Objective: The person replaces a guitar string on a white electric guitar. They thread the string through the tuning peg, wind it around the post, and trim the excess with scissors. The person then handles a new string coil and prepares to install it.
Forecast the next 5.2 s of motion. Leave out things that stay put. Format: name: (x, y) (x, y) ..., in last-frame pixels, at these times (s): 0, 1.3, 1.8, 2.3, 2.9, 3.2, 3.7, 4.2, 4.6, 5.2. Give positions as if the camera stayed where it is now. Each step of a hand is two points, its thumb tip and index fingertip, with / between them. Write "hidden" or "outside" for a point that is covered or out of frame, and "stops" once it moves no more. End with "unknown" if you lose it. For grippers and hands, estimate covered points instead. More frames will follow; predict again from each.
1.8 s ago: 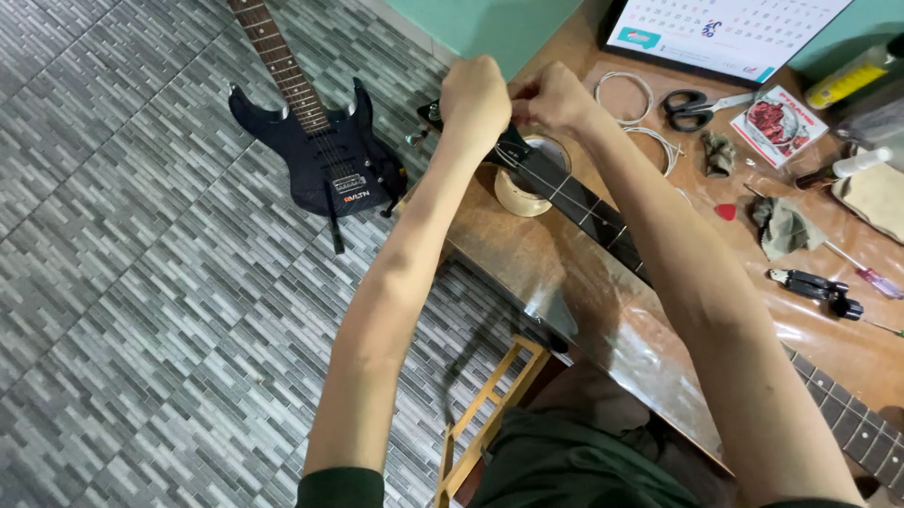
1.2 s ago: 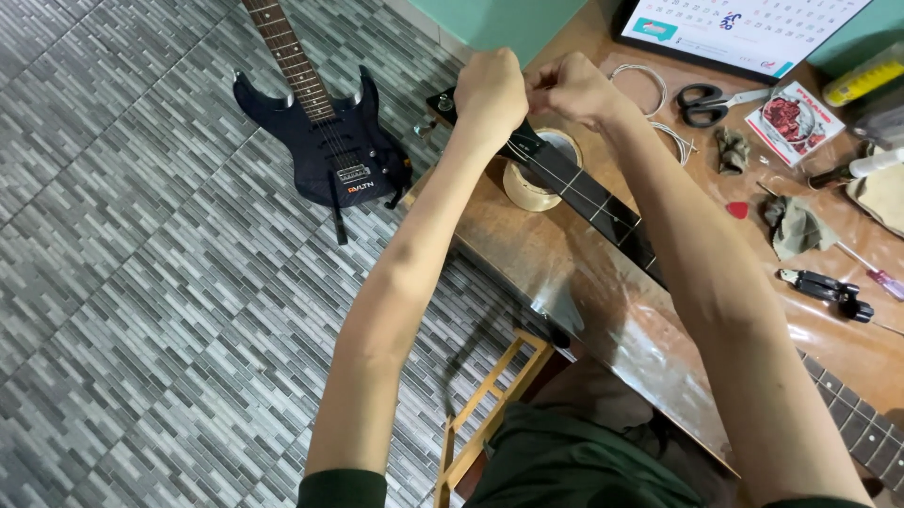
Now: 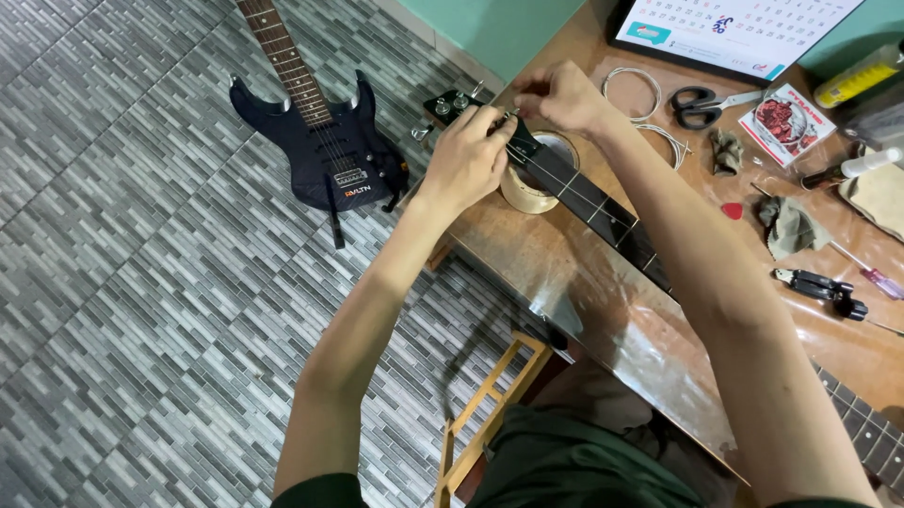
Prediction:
left hand: (500, 142)/(512, 119) (501, 116)/(508, 123) (510, 77)/(511, 84) (504, 87)/(513, 92) (496, 82)/(503, 85) (484, 99)/(507, 99) (499, 93)/(503, 90) (508, 90)/(513, 77) (511, 80)/(522, 78) (508, 98)/(516, 98)
right hand: (514, 102)/(510, 91) (523, 117)/(509, 108) (530, 117)/(506, 101) (535, 107)/(528, 109) (523, 111)/(515, 118) (528, 100)/(529, 108) (524, 114)/(509, 101) (528, 147)/(512, 145) (531, 141)/(543, 148) (552, 122)/(535, 111)

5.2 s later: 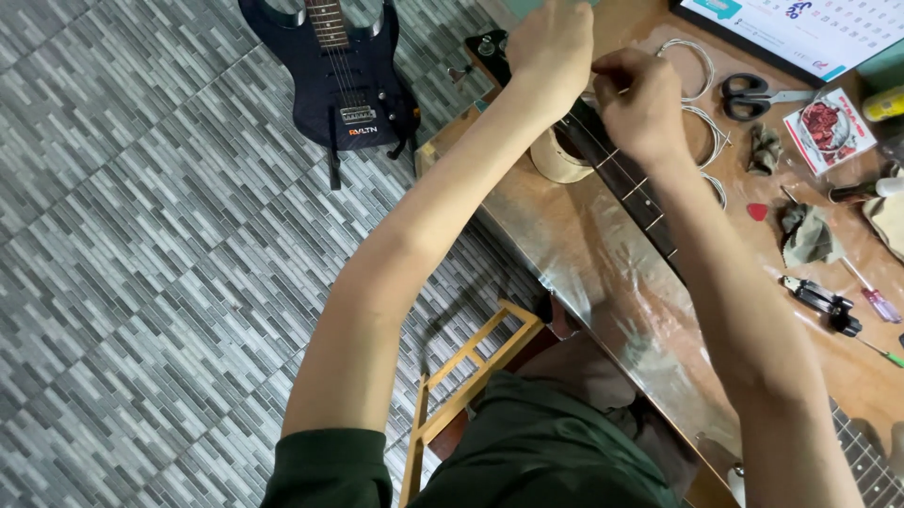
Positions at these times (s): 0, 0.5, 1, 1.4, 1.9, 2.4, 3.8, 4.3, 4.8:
left hand: (563, 50)/(572, 51) (558, 38)/(560, 42) (540, 63)/(549, 74) (543, 61)/(548, 79) (550, 66)/(558, 73) (545, 70)/(558, 74) (529, 66)/(551, 81) (543, 66)/(567, 75) (542, 62)/(558, 70)
right hand: (609, 85)/(592, 70) (573, 69)/(561, 52) (573, 74)/(561, 44) (566, 64)/(564, 78) (571, 48)/(575, 70) (582, 71)/(567, 65) (591, 77)/(565, 72) (562, 70)/(554, 59) (575, 71)/(574, 85)

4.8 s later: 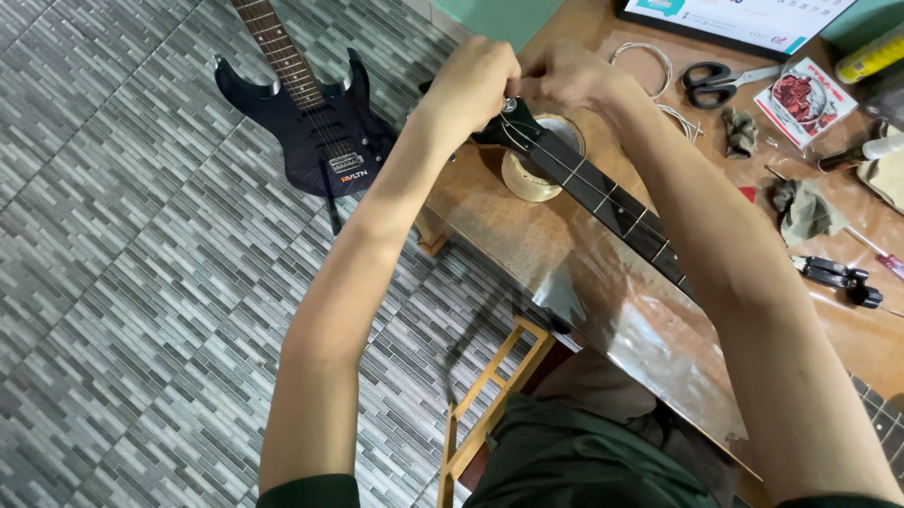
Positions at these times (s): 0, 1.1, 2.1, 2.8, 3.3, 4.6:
left hand: (495, 93)/(512, 97) (498, 103)/(515, 96) (505, 97)/(518, 100) (483, 93)/(509, 95) (486, 92)/(504, 100) (520, 90)/(511, 92)
right hand: (532, 93)/(534, 107) (514, 112)/(512, 97) (514, 112)/(513, 102) (507, 79)/(523, 93) (526, 85)/(528, 100) (525, 96)/(518, 89)

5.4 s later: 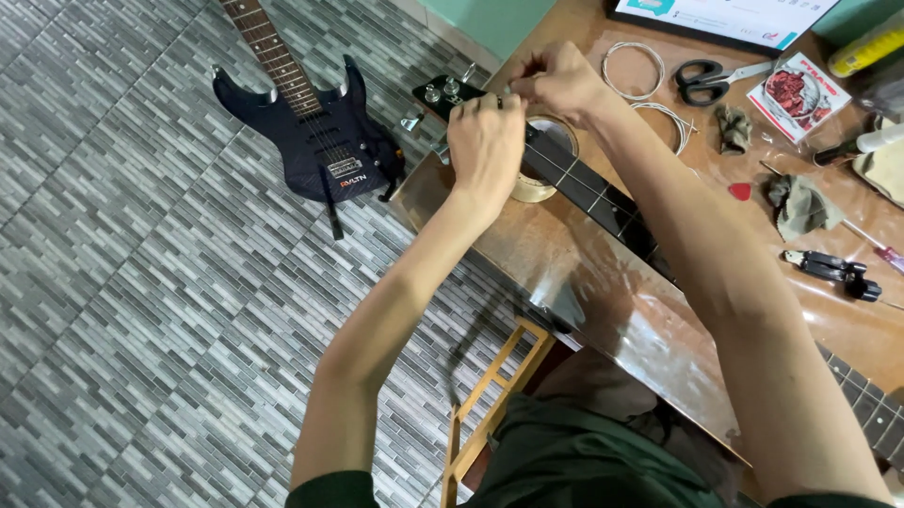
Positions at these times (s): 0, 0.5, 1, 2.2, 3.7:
left hand: (518, 106)/(506, 108) (500, 89)/(504, 98) (503, 99)/(499, 108) (494, 104)/(510, 112) (497, 102)/(488, 95)

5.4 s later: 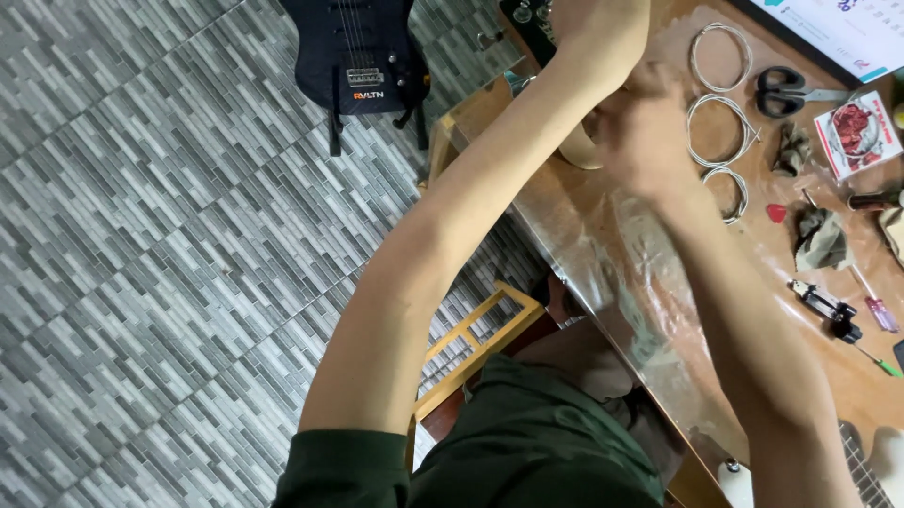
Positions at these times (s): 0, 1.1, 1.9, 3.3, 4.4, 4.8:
left hand: (615, 3)/(623, 16) (569, 28)/outside (579, 45)/(590, 53) (587, 43)/(581, 60) (587, 45)/(594, 59) (586, 43)/(602, 51)
right hand: (626, 115)/(599, 95) (610, 51)/(596, 45) (603, 46)/(598, 43) (604, 49)/(593, 40) (596, 24)/(599, 43) (607, 46)/(592, 37)

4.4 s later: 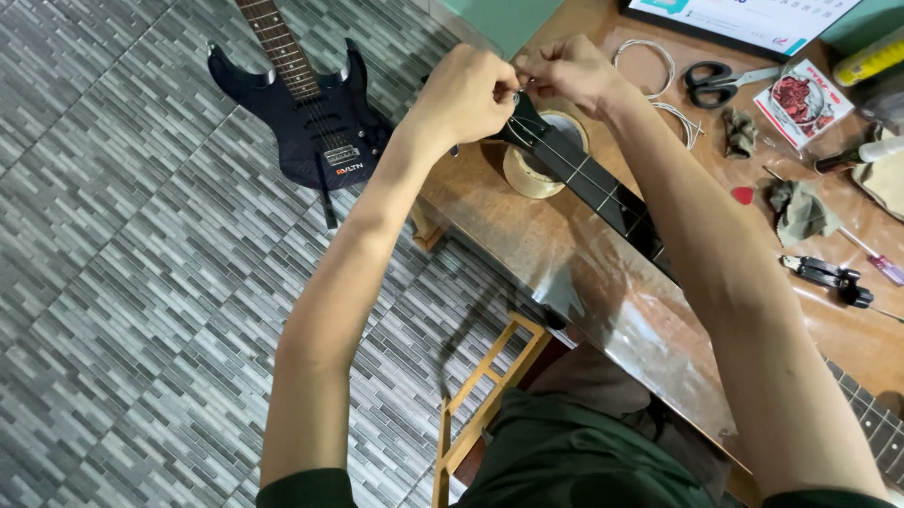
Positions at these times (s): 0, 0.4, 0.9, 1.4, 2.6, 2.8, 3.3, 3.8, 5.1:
right hand: (511, 72)/(519, 86) (528, 87)/(513, 83) (521, 92)/(514, 82) (524, 87)/(530, 88) (528, 76)/(525, 79) (520, 83)/(515, 84) (519, 82)/(522, 92) (520, 81)/(513, 90) (529, 99)/(515, 86)

